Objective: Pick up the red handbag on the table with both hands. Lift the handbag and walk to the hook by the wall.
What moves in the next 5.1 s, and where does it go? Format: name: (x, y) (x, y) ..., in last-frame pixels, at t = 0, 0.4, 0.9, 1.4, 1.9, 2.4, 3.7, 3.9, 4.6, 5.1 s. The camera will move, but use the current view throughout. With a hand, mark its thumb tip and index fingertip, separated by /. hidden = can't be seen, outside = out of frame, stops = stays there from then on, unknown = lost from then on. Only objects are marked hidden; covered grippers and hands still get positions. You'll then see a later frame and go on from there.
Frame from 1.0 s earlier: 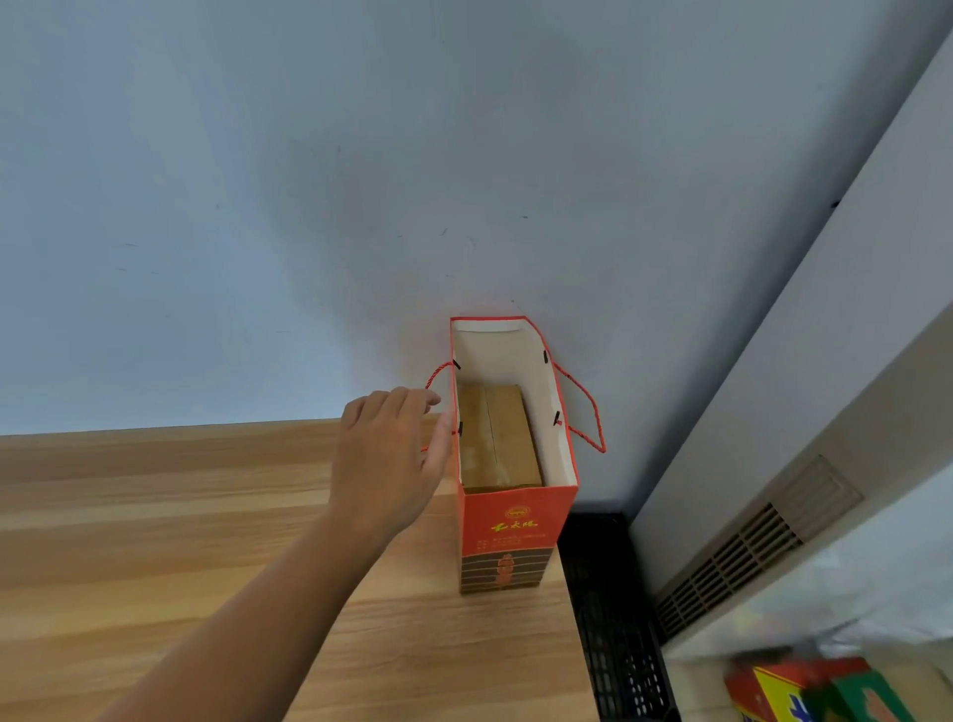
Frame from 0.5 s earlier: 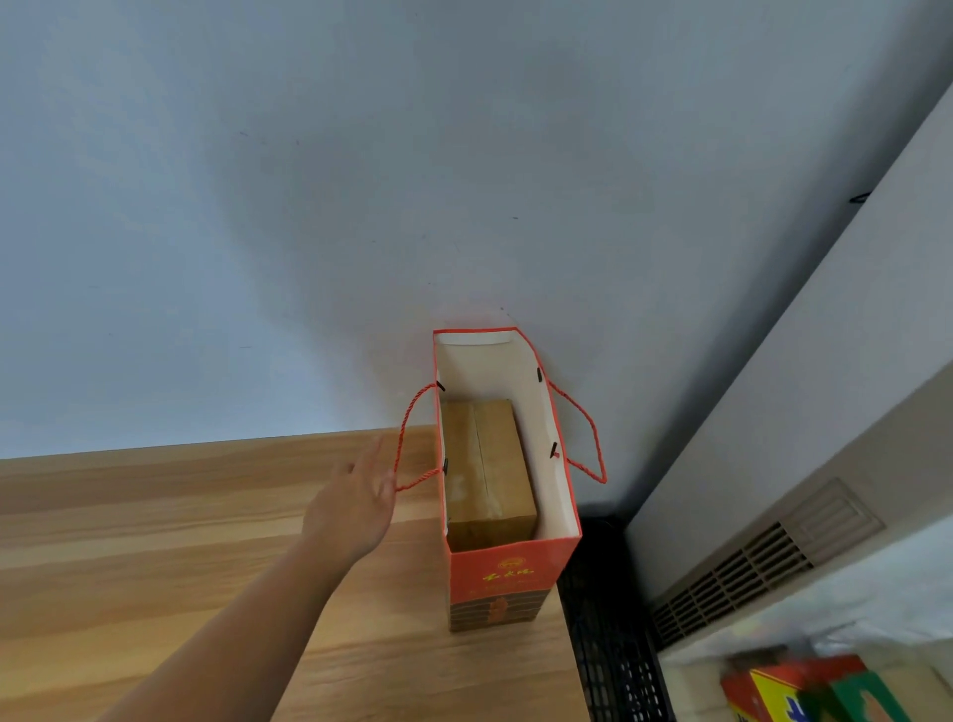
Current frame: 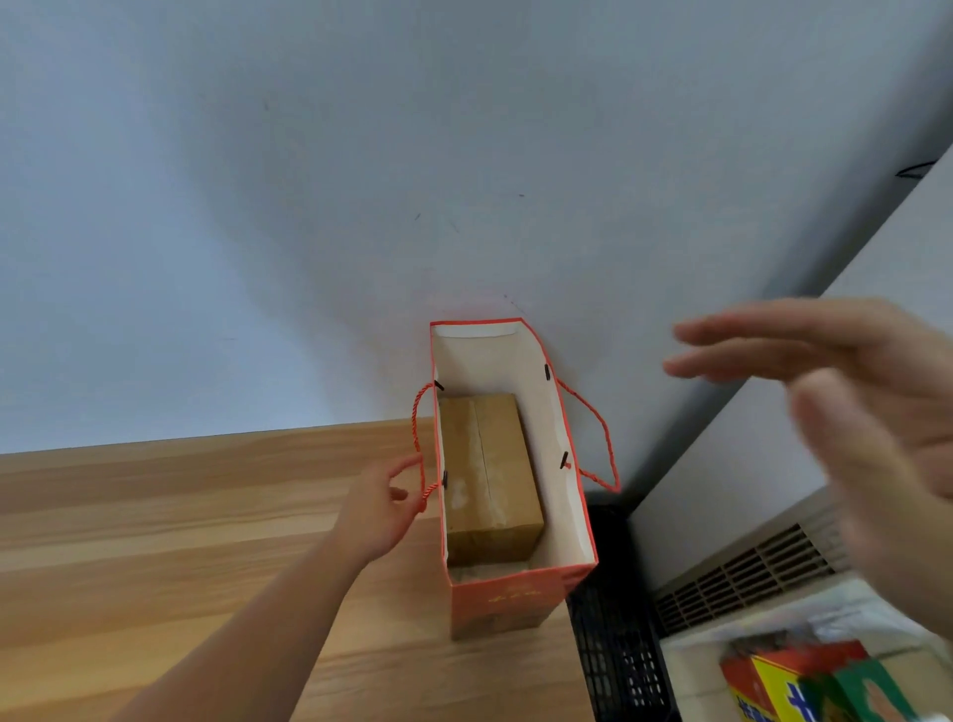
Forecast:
red paper gift bag with rope handles: (503, 484) (509, 485) (511, 483) (503, 493) (493, 507) (486, 511) outside outside hidden hidden

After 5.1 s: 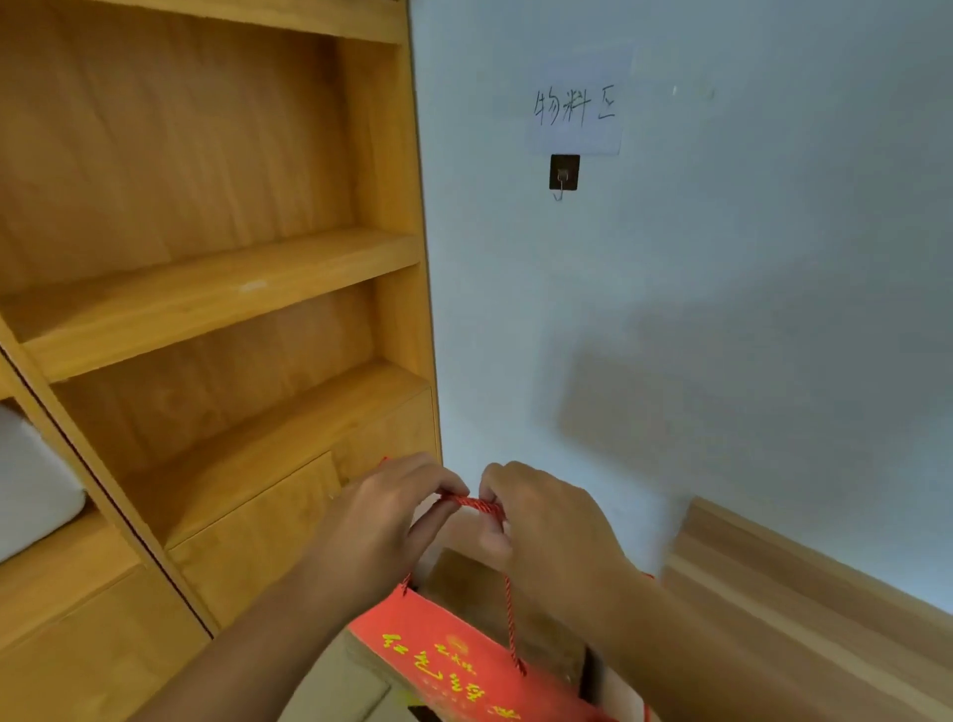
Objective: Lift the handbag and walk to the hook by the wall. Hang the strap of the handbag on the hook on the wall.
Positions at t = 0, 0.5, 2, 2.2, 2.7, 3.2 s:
red paper gift bag with rope handles: (484, 633) (354, 462) (482, 280) (497, 265) (518, 249) (521, 265)
left hand: (457, 504)/(466, 499) (384, 394)/(389, 391) (506, 239)/(507, 233) (522, 225)/(524, 220) (542, 193)/(543, 188) (547, 212)/(551, 206)
right hand: (480, 507)/(482, 500) (402, 401)/(404, 402) (515, 239)/(515, 236) (532, 226)/(530, 224) (556, 195)/(554, 190) (556, 210)/(559, 212)

